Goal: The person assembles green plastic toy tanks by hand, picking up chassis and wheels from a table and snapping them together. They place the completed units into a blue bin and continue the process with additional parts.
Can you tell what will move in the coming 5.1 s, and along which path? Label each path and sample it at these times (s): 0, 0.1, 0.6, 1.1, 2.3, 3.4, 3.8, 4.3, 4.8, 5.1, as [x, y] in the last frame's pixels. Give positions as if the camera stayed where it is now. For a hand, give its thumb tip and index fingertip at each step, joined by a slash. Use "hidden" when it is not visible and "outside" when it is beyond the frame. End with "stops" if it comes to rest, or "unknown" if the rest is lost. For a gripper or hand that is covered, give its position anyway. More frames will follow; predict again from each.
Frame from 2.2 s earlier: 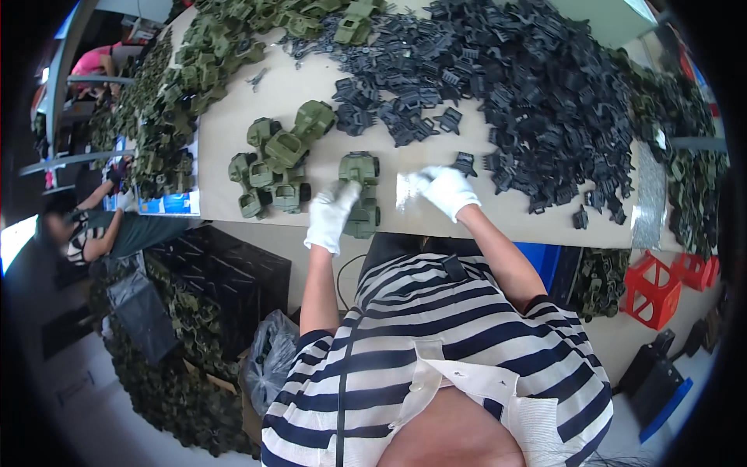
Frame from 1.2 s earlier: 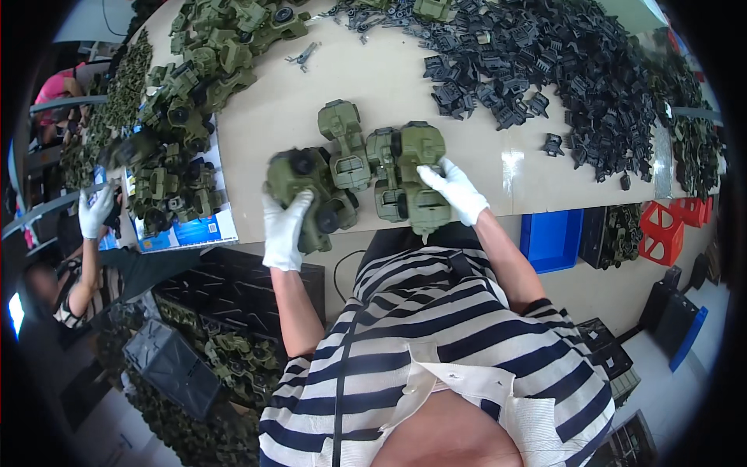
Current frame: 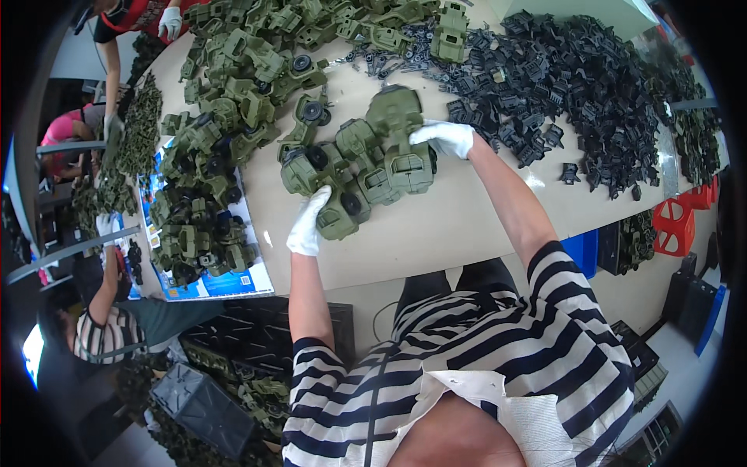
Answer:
bunch of green toy vehicles: [360, 161] [361, 165] [528, 258] [583, 283] [569, 262] stops
pile of green toy vehicles: [198, 228] [198, 228] [198, 228] [198, 228] [198, 228] [198, 228] [206, 232] [254, 209] [255, 195] [256, 193]
left hand: [319, 194]/[323, 186] [322, 198]/[325, 190] [493, 271]/[495, 254] [583, 273]/[582, 264] [526, 258]/[518, 250] [171, 285]/[179, 292] [188, 265]/[198, 261] [238, 235]/[240, 237] [254, 241]/[250, 237] [330, 244]/[308, 227]
right hand: [415, 143]/[401, 124] [415, 152]/[401, 137] [559, 294]/[555, 264] [581, 308]/[583, 294] [567, 241]/[559, 235] [254, 168]/[245, 139] [172, 216]/[171, 202] [226, 185]/[216, 168] [293, 155]/[299, 113] [561, 146]/[573, 146]

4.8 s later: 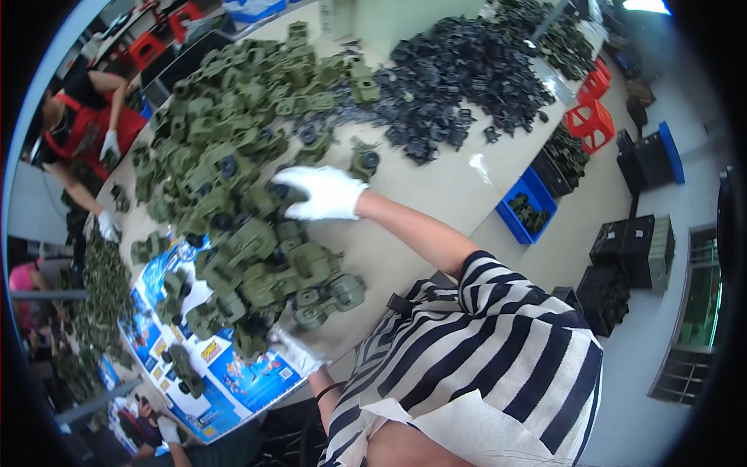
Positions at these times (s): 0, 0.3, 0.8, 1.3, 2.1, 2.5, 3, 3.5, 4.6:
bunch of green toy vehicles: [528, 212] [528, 212] [528, 212] [528, 212] [528, 212] [528, 212] [528, 212] [468, 278] [453, 289]
blue plastic bin: [526, 207] [526, 207] [526, 207] [526, 207] [526, 207] [512, 195] [477, 237] [466, 279] [466, 279]
pile of green toy vehicles: [266, 274] [247, 286] stops
heap of black plastic parts: [420, 123] [420, 123] [429, 137] [421, 176] [394, 197] stops
left hand: [277, 327]/[269, 330] [359, 279]/[335, 272] [441, 117]/[424, 100] [415, 155]/[413, 146] [475, 229]/[478, 199] [467, 226]/[477, 197] [470, 220]/[484, 192] [486, 221]/[487, 201] [377, 308]/[357, 287]
right hand: [297, 212]/[285, 178] [476, 120]/[483, 116] [515, 110]/[519, 109] [437, 145]/[444, 131] [515, 212]/[515, 212] [503, 224]/[507, 214] [465, 272]/[464, 270] [457, 281]/[459, 277] [448, 124]/[456, 122]

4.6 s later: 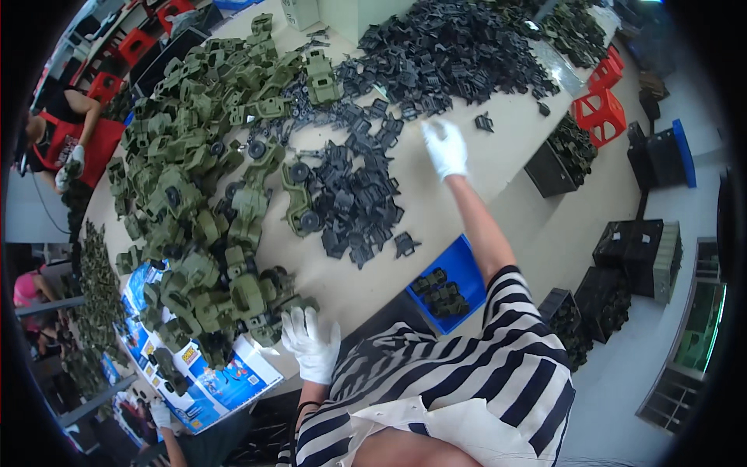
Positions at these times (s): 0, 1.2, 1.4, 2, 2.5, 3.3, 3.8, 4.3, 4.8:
green toy vehicle: [280, 298] [283, 295] [285, 303] [298, 331] [295, 331] [319, 341] [355, 343] [337, 348] [330, 357]
black plastic bumper part: hidden hidden hidden [402, 250] [402, 250] [434, 212] [363, 271] [332, 276] [323, 280]
left hand: [332, 329]/[308, 311] [319, 313]/[284, 306] [313, 314]/[286, 308] [322, 336]/[315, 316] [293, 316]/[262, 323] [328, 326]/[292, 307] [374, 332]/[327, 292] [354, 330]/[325, 296] [345, 333]/[326, 302]
right hand: [419, 124]/[432, 120] [449, 99]/[464, 92] [402, 131]/[412, 120] [394, 260]/[408, 236] [402, 252]/[408, 240] [433, 224]/[439, 211] [370, 273]/[350, 255] [344, 274]/[326, 267] [342, 278]/[322, 272]

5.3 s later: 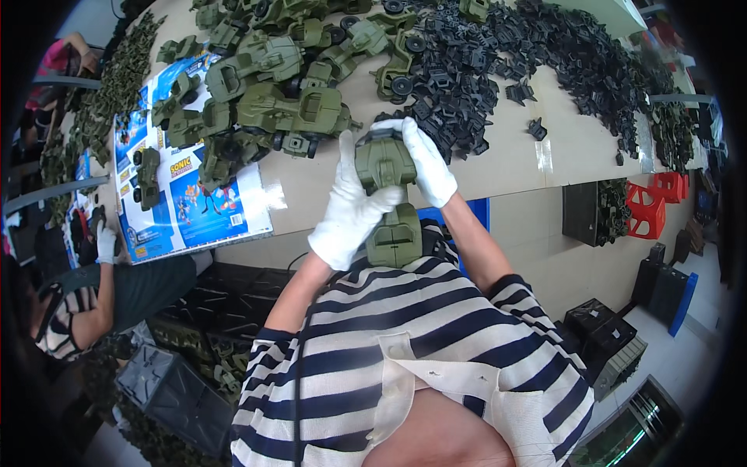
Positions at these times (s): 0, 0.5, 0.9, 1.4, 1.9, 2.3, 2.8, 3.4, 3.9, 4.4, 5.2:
green toy vehicle: [390, 196] [376, 214] [440, 198] [467, 237] [467, 237] hidden hidden hidden hidden hidden hidden
black plastic bumper part: [383, 133] [369, 157] hidden hidden hidden hidden hidden hidden hidden hidden hidden
green toy vehicle: [292, 111] [292, 111] [292, 111] [274, 123] [354, 183] [355, 190] [339, 194] [340, 193] [354, 217] [359, 217] [350, 229]
black plastic bumper part: hidden hidden hidden hidden hidden [411, 167] [377, 178] [384, 168] [386, 153] [383, 155] [350, 168]
left hand: [402, 190]/[354, 135] [367, 171]/[360, 149] [337, 141]/[330, 117] [269, 91]/[230, 87] [364, 173]/[364, 131] [369, 177]/[328, 146] [346, 187]/[319, 164] [349, 187]/[320, 157] [368, 213]/[357, 171] [374, 208]/[362, 171] [340, 181]/[337, 161]
right hand: [402, 124]/[374, 134] [373, 168]/[374, 148] [476, 157]/[475, 148] [482, 159]/[493, 149] [485, 150]/[495, 143] [421, 145]/[411, 172] [380, 180]/[382, 170] [375, 184]/[385, 150] [395, 168]/[383, 150] [398, 171]/[380, 150] [352, 183]/[355, 162]

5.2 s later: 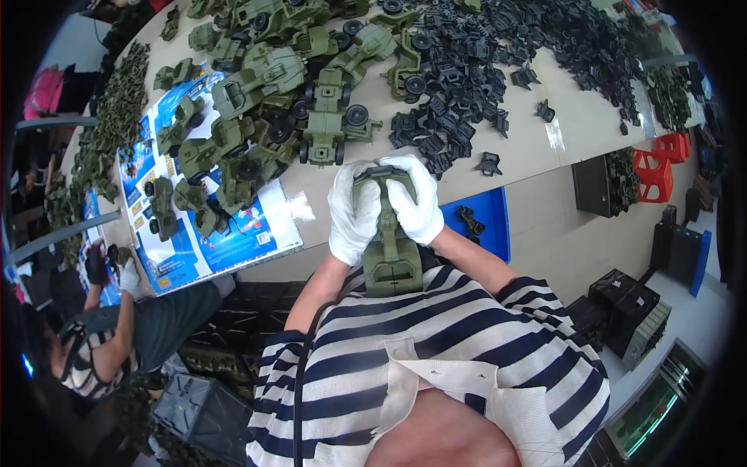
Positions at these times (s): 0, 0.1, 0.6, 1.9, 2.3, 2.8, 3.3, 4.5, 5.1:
green toy vehicle: [389, 231] [385, 231] [376, 191] stops
black plastic bumper part: [382, 172] [377, 171] [374, 152] hidden hidden hidden hidden hidden hidden
green toy vehicle: [327, 117] [327, 117] [330, 103] [323, 207] [303, 197] [318, 199] [328, 187] [333, 223] [322, 224]
black plastic bumper part: hidden hidden hidden [356, 156] [322, 179] [354, 238] [334, 141] [327, 152] [307, 164]
left hand: [376, 185]/[370, 166] [371, 179]/[367, 163] [348, 125]/[299, 84] [317, 193]/[321, 177] [323, 185]/[318, 174] [305, 192]/[296, 196] [331, 178]/[302, 175] [347, 204]/[323, 190] [318, 214]/[274, 165]
right hand: [387, 186]/[387, 164] [387, 179]/[385, 162] [394, 151]/[403, 135] [360, 150]/[347, 143] [328, 173]/[311, 146] [364, 241]/[347, 232] [333, 159]/[333, 138] [343, 151]/[324, 148] [321, 137]/[304, 155]

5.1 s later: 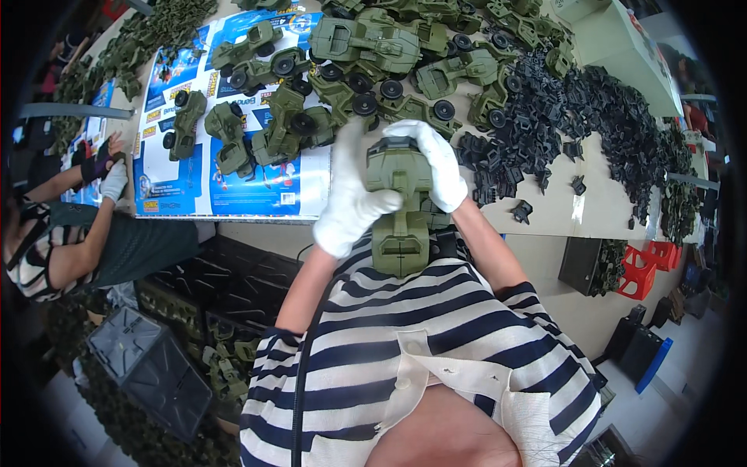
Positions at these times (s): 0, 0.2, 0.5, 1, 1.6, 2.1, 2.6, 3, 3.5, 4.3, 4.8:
green toy vehicle: [399, 208] [398, 207] [393, 220] [388, 183] [403, 171] [420, 158] stops
black plastic bumper part: [394, 144] [395, 141] [392, 160] [400, 139] hidden hidden hidden hidden hidden hidden hidden
green toy vehicle: [286, 128] [286, 128] [286, 128] [294, 118] [402, 156] [416, 192] [443, 209] [446, 212] [444, 214] [449, 213] [422, 176]
black plastic bumper part: hidden hidden hidden hidden hidden [515, 206] [491, 166] [484, 161] [483, 163] [459, 152] [438, 130]
left hand: [402, 197]/[357, 129] [402, 196]/[379, 130] [394, 180]/[378, 149] [303, 134]/[272, 108] [394, 218]/[372, 136] [439, 193]/[440, 156] [476, 217]/[477, 172] [484, 211]/[475, 173] [486, 210]/[476, 168] [469, 161]/[459, 137] [348, 53]/[348, 67]
right hand: [424, 125]/[390, 134] [416, 159]/[397, 131] [394, 178]/[396, 150] [401, 141]/[409, 126] [423, 138]/[433, 115] [512, 206]/[526, 203] [512, 181]/[502, 156] [504, 175]/[485, 155] [507, 178]/[488, 157] [471, 161]/[472, 143] [451, 138]/[460, 130]

